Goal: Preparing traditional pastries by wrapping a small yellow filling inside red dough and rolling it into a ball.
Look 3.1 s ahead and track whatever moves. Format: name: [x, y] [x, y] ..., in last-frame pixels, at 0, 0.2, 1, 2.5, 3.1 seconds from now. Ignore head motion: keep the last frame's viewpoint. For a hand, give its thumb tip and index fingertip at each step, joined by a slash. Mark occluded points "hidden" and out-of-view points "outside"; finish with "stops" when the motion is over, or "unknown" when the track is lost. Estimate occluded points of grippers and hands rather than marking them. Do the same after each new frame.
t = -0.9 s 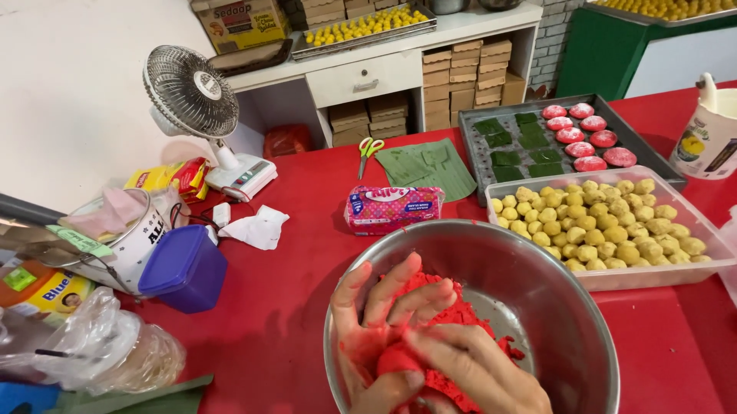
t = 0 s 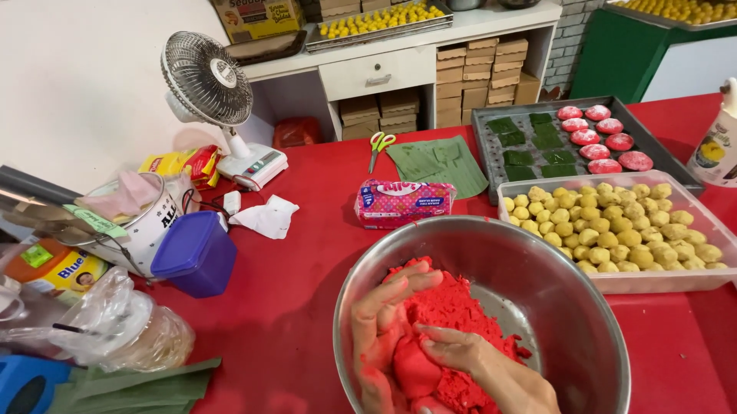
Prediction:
red dough ball with yellow filling: [416, 366] [415, 365] [409, 352] [404, 344] [394, 345]
left hand: [366, 368]/[409, 293] [408, 338]/[406, 290] [406, 317]/[421, 254] [417, 323]/[406, 263] [387, 300]/[385, 259]
right hand: [430, 384]/[422, 345] [428, 406]/[421, 348] [442, 373]/[423, 332] [435, 370]/[423, 366] [417, 391]/[430, 371]

